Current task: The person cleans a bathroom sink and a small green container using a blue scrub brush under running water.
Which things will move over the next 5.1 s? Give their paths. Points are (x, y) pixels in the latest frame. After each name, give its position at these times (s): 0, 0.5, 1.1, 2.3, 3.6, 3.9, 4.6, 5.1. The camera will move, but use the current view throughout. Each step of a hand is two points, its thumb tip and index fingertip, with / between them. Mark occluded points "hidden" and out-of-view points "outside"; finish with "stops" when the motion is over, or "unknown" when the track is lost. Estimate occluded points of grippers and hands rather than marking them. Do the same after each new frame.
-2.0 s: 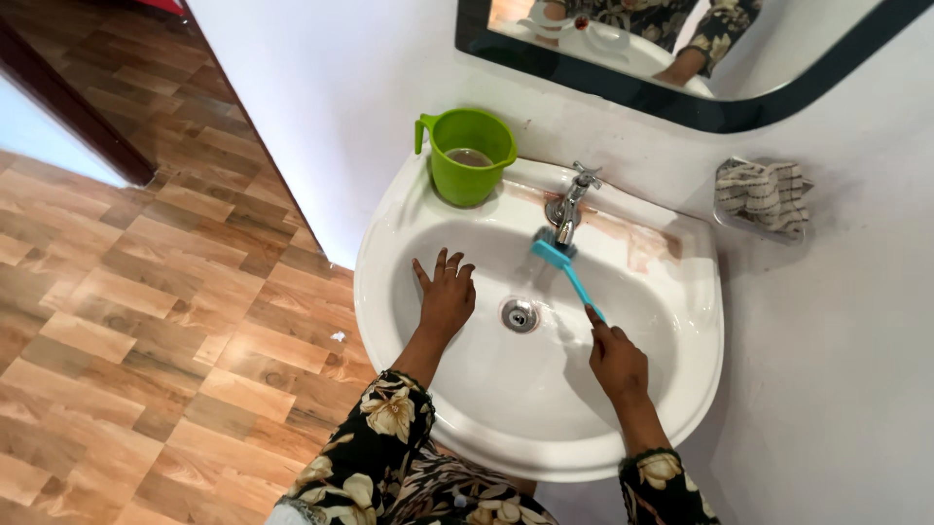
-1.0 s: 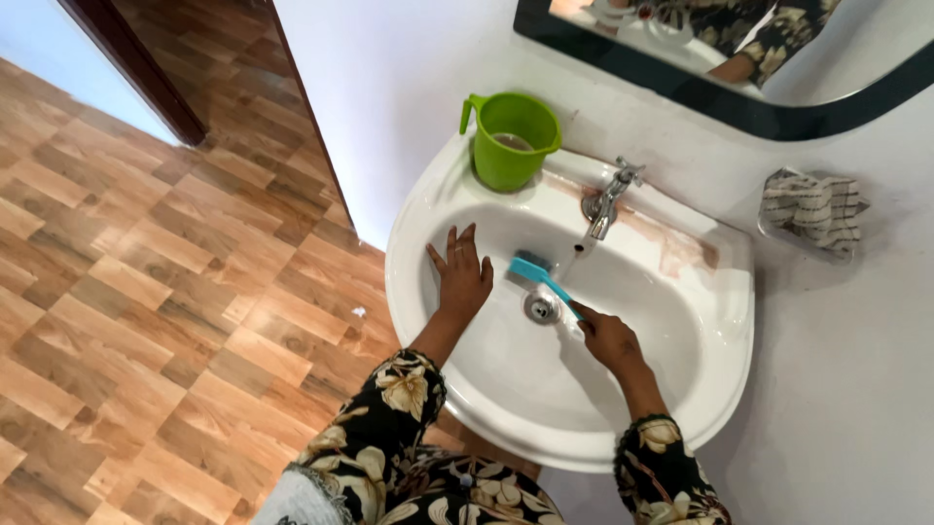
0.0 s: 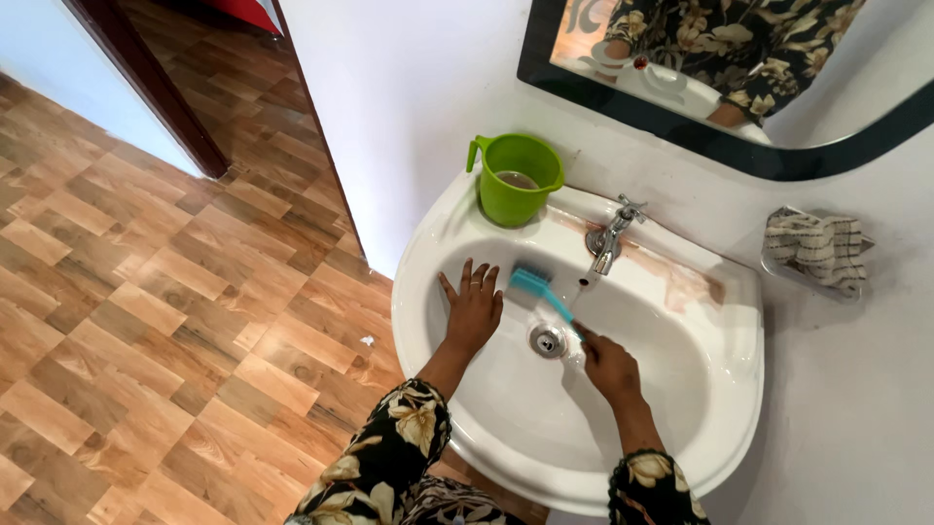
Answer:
blue scrub brush: (550, 299) (543, 320) (579, 348) (650, 352) (531, 316) (613, 328) (567, 302) (576, 303)
left hand: (499, 295)/(494, 269) (500, 296)/(498, 276) (500, 302)/(500, 285) (495, 313)/(500, 295) (491, 307)/(497, 293) (491, 302)/(496, 288) stops
right hand: (588, 346)/(578, 322) (581, 352)/(573, 339) (607, 387)/(599, 363) (676, 414)/(669, 381) (572, 355)/(554, 333) (657, 378)/(636, 345) (618, 353)/(598, 323) (628, 354)/(610, 326)

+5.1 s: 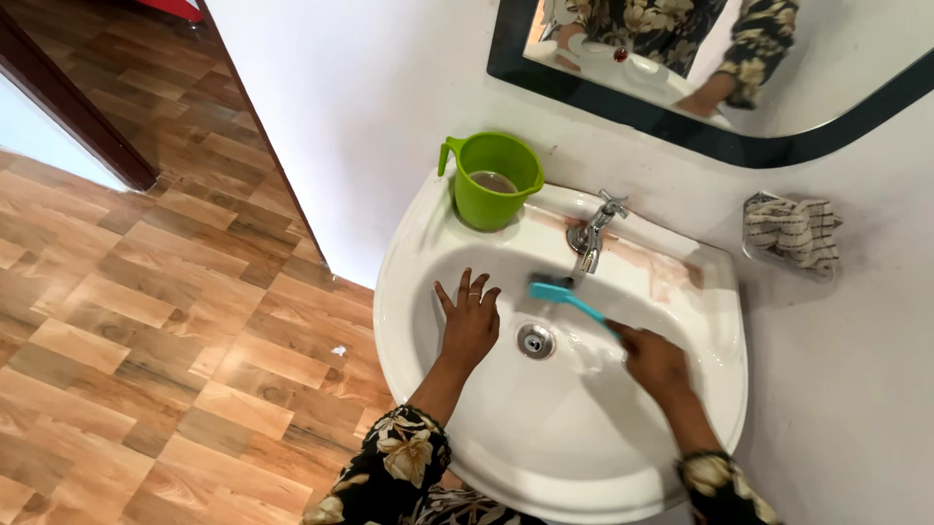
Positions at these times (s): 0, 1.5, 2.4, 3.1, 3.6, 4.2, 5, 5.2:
blue scrub brush: (572, 300) (600, 343) (515, 352) (505, 403) (495, 394) (590, 375) (512, 374) (515, 374)
left hand: (490, 309)/(495, 292) (490, 302)/(495, 283) (487, 304)/(495, 284) (490, 312)/(499, 294) (496, 327)/(505, 310) (492, 350)/(499, 327) (509, 402)/(518, 387) (508, 406)/(519, 394)
right hand: (631, 346)/(609, 320) (644, 373)/(629, 355) (526, 365)/(519, 349) (542, 418)/(528, 407) (530, 413)/(520, 403) (598, 410)/(592, 397) (494, 433)/(513, 396) (494, 426)/(504, 391)

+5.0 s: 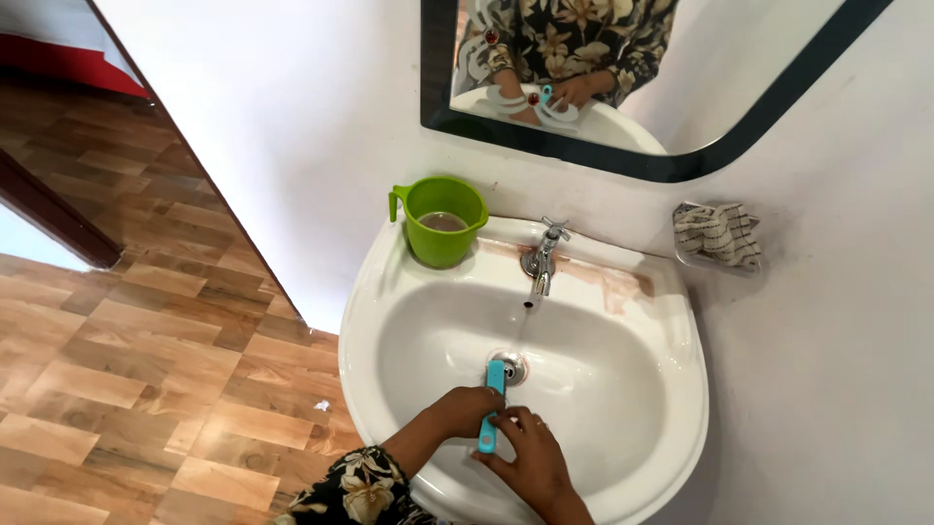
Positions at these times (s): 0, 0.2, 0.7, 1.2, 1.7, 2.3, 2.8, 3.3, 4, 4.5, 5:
blue scrub brush: (493, 400) (496, 399) (515, 395) (519, 393) (507, 398) (546, 446) (504, 425) (500, 387) (490, 417) (477, 393) (472, 361)
left hand: (493, 428)/(502, 412) (493, 432)/(503, 419) (519, 461)/(531, 448) (541, 442)/(545, 433) (544, 439)/(549, 425) (548, 459)/(554, 450) (545, 466)/(544, 461) (542, 422)/(541, 420) (528, 446)/(529, 443) (512, 424)/(511, 420) (497, 405)/(499, 401)
right hand: (477, 460)/(494, 421) (475, 453)/(484, 417) (506, 429)/(505, 406) (510, 423)/(511, 397) (515, 418)/(508, 391) (530, 435)/(527, 409) (528, 435)/(520, 425) (518, 394)/(512, 394) (520, 415)/(512, 416) (500, 398)/(490, 395) (476, 385)/(477, 358)

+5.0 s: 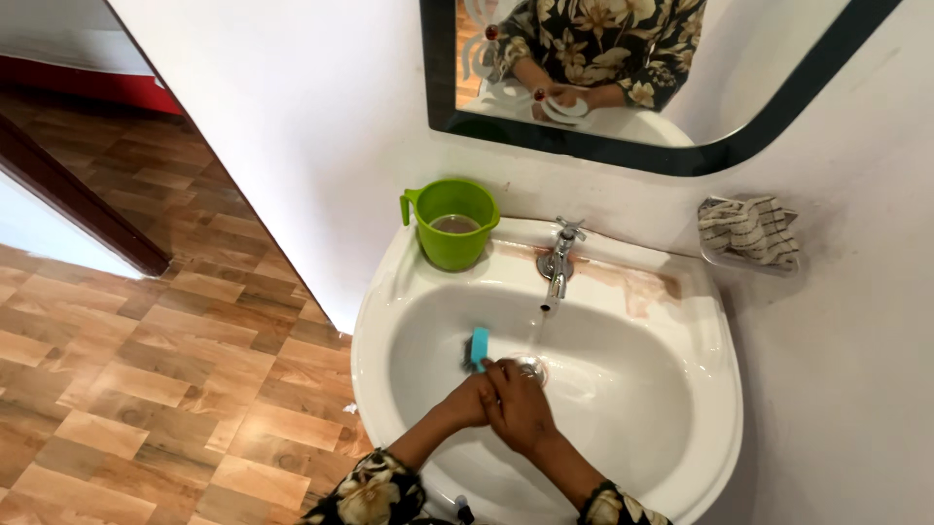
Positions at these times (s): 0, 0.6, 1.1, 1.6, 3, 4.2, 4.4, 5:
blue scrub brush: (480, 362) (488, 402) (492, 371) (499, 363) (492, 422) (570, 398) (676, 334) (655, 292)
left hand: (509, 407)/(512, 403) (504, 436)/(506, 434) (517, 417)/(519, 411) (505, 395)/(507, 376) (478, 360)/(469, 345) (489, 374)/(478, 358) (492, 378)/(484, 361) (507, 360)/(514, 344)
right hand: (481, 386)/(483, 359) (506, 437)/(507, 431) (507, 393)/(497, 376) (503, 423)/(501, 394) (526, 485)/(509, 454) (641, 443)/(606, 411) (735, 403)/(706, 361) (710, 343)/(680, 304)

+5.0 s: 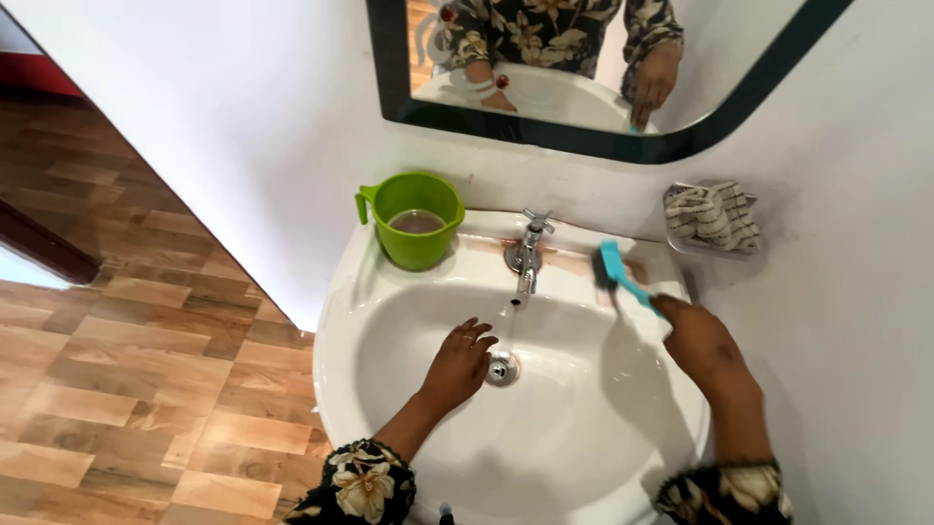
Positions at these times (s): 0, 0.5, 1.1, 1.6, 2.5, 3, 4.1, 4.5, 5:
blue scrub brush: (630, 286) (564, 291) (559, 281) (601, 297) (643, 293) (638, 312) (582, 290) (582, 296) (566, 281)
left hand: (486, 359)/(493, 343) (483, 358)/(494, 337) (496, 356)/(490, 314) (495, 361)/(496, 328) (494, 362)/(499, 337) (498, 369)/(502, 338) (496, 370)/(507, 342) (496, 370)/(511, 343) (495, 366)/(513, 333)
right hand: (684, 334)/(654, 296) (611, 328)/(583, 304) (608, 339)/(580, 304) (676, 342)/(640, 304) (684, 324)/(679, 319) (683, 337)/(668, 313) (640, 336)/(607, 307) (637, 327)/(609, 305) (624, 320)/(593, 298)

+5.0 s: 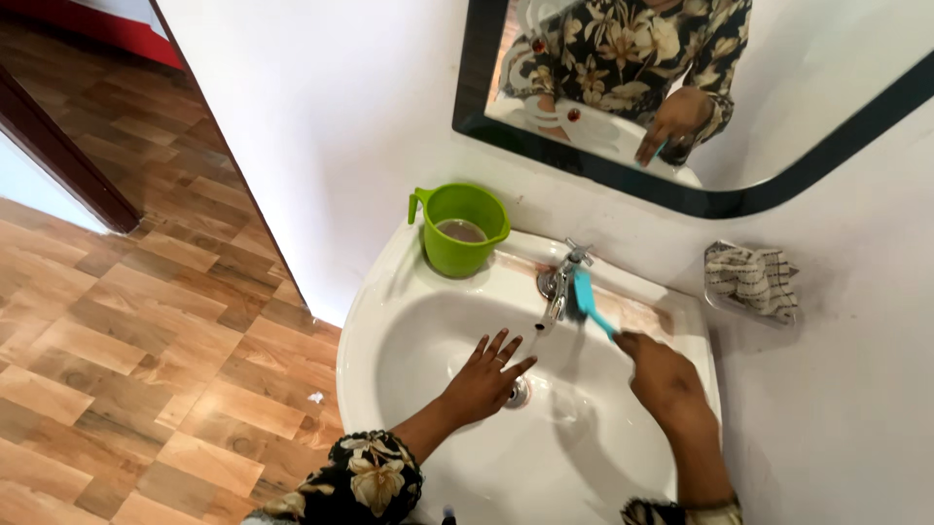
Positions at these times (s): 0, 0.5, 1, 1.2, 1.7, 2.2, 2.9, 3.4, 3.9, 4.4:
blue scrub brush: (595, 315) (621, 335) (609, 340) (613, 335) (612, 313) (648, 337) (612, 355) (619, 349) (646, 344) (647, 350)
green plastic mug: (463, 230) (463, 230) (463, 230) (464, 241) (463, 248) (504, 347) (519, 413) (517, 384) (517, 379) (517, 372)
left hand: (509, 386)/(532, 357) (497, 356)/(510, 322) (430, 205)/(419, 190) (428, 212)/(409, 193) (437, 232)/(426, 254) (464, 325)/(469, 342) (493, 374)/(483, 398) (487, 358)/(470, 387) (488, 357)/(470, 388) (488, 350)/(483, 376)
right hand: (647, 364)/(618, 337) (681, 351)/(685, 359) (666, 384)/(637, 359) (676, 387)/(642, 349) (658, 361)/(638, 325) (642, 373)/(661, 353) (651, 391)/(655, 373) (655, 386)/(655, 362) (678, 383)/(679, 361) (662, 389)/(669, 368)

